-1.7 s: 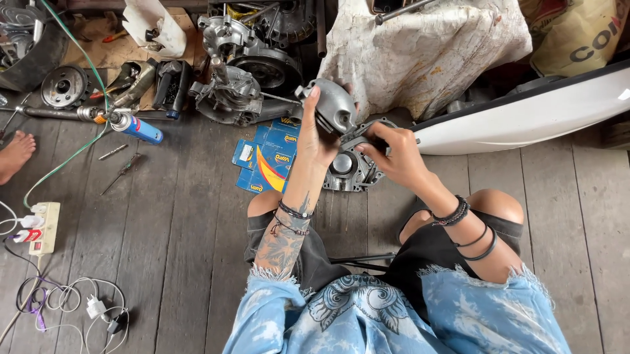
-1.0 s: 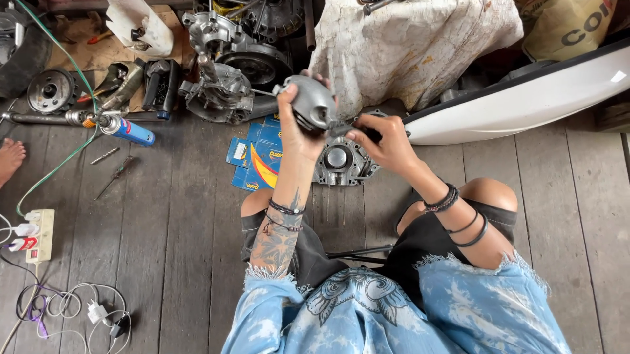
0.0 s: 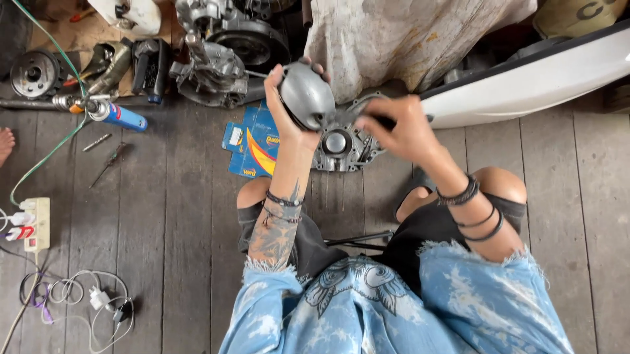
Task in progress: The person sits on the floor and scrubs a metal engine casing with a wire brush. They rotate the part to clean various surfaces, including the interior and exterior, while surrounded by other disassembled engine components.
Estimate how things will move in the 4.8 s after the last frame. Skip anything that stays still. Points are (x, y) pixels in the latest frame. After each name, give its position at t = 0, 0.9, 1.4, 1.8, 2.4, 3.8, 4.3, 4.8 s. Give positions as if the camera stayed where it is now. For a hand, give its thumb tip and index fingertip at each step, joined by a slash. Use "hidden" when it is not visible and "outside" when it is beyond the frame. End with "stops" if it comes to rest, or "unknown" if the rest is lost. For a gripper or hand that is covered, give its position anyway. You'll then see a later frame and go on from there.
silver domed metal engine casing: (306, 95) (312, 99) (305, 96) (310, 94) (316, 98) (323, 99) stops
left hand: (280, 66)/(308, 64) (286, 71)/(314, 64) (279, 68)/(305, 64) (286, 67)/(310, 61) (292, 67)/(317, 66) (291, 65)/(329, 71) (298, 77)/(304, 77) (291, 82)/(339, 79)
right hand: (355, 116)/(364, 119) (351, 129)/(359, 125) (357, 126)/(370, 126) (355, 123)/(368, 121) (350, 131)/(363, 129) (357, 127)/(370, 121) (362, 114)/(381, 117) (362, 122)/(379, 122)

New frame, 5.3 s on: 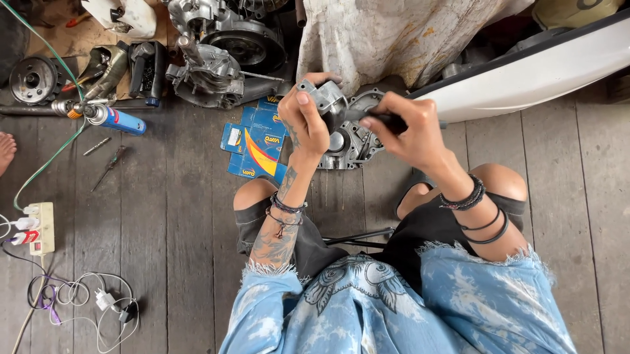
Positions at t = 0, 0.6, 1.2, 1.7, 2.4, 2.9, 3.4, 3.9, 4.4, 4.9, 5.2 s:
silver domed metal engine casing: (326, 102) (333, 109) (341, 110) (345, 117) (362, 227) (376, 249) (367, 251) (352, 252) (348, 283) (354, 280) (371, 295)
black-handled wire brush: (383, 120) (384, 112) (391, 107) (391, 121) (430, 270) (439, 281) (427, 295) (414, 301) (408, 300) (412, 307) (422, 290)
left hand: (296, 91)/(341, 82) (349, 121)/(348, 77) (353, 122)/(354, 84) (352, 117)/(359, 103) (349, 224)/(366, 201) (376, 257)/(367, 221) (375, 261)/(350, 217) (329, 248)/(327, 215) (330, 276)/(327, 230) (335, 281)/(326, 234) (363, 293)/(350, 242)
right hand: (365, 117)/(375, 118) (374, 106)/(377, 113) (379, 102)/(387, 109) (378, 119)/(386, 124) (425, 269)/(413, 263) (428, 281)/(424, 266) (410, 294)/(415, 279) (397, 298)/(403, 291) (395, 295)/(399, 293) (398, 306)/(408, 305) (416, 289)/(422, 287)

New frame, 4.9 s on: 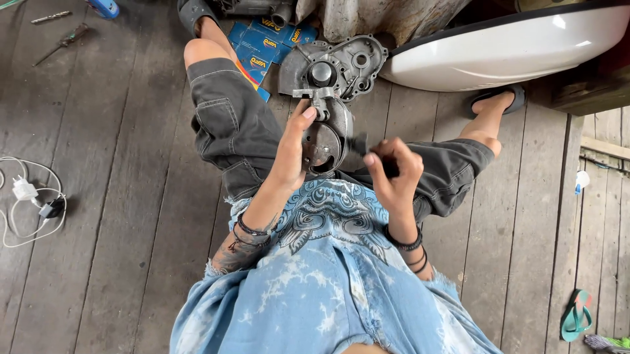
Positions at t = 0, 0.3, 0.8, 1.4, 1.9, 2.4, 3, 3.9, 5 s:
silver domed metal engine casing: (327, 133) (341, 145) (345, 155) (338, 139) (328, 136) (323, 131) (330, 137) (322, 136) (338, 134)
black-handled wire brush: (377, 157) (390, 140) (386, 146) (384, 168) (369, 174) (365, 171) (377, 153) (368, 163) (368, 146)
left hand: (314, 108)/(307, 95) (339, 120)/(329, 103) (352, 138)/(360, 121) (336, 118)/(340, 107) (318, 109)/(308, 99) (311, 109)/(303, 98) (321, 112)/(343, 103) (303, 102)/(337, 105) (336, 119)/(341, 106)
right hand: (366, 151)/(372, 160) (386, 133)/(389, 143) (379, 140)/(385, 149) (370, 162)/(377, 167) (357, 166)/(365, 176) (353, 162)/(361, 173) (368, 149)/(375, 158) (360, 155)/(365, 166) (365, 141)/(366, 149)

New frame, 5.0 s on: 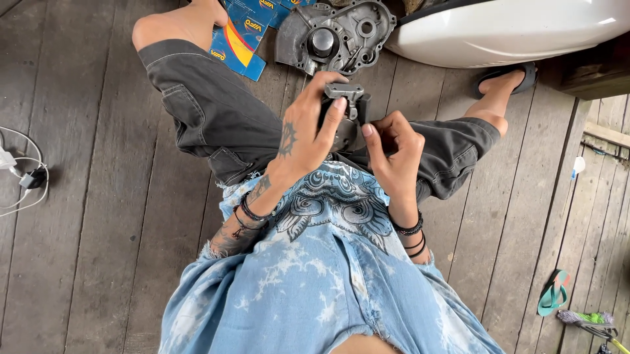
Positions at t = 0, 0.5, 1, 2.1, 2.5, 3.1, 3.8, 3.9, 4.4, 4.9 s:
silver domed metal engine casing: (343, 115) (337, 116) (335, 107) (331, 109) (331, 116) (331, 121) (315, 108) (315, 107) (319, 113) (323, 110)
black-handled wire brush: (374, 128) (374, 124) (407, 132) (375, 136) (376, 135) (379, 134) (372, 140) (364, 153) (374, 135) (362, 138)
left hand: (342, 98)/(348, 83) (330, 93)/(343, 77) (347, 114)/(339, 79) (354, 118)/(333, 79) (359, 146)/(336, 84) (362, 152)/(335, 98) (333, 123)/(308, 80) (330, 121)/(306, 80) (340, 128)/(314, 88) (335, 130)/(309, 86)
right hand: (371, 123)/(372, 131) (372, 118)/(372, 124) (405, 130)/(405, 127) (373, 134)/(378, 146) (372, 135)/(377, 150) (379, 136)/(376, 140) (370, 143)/(373, 155) (359, 152)/(367, 163) (369, 134)/(377, 151) (363, 141)/(370, 152)

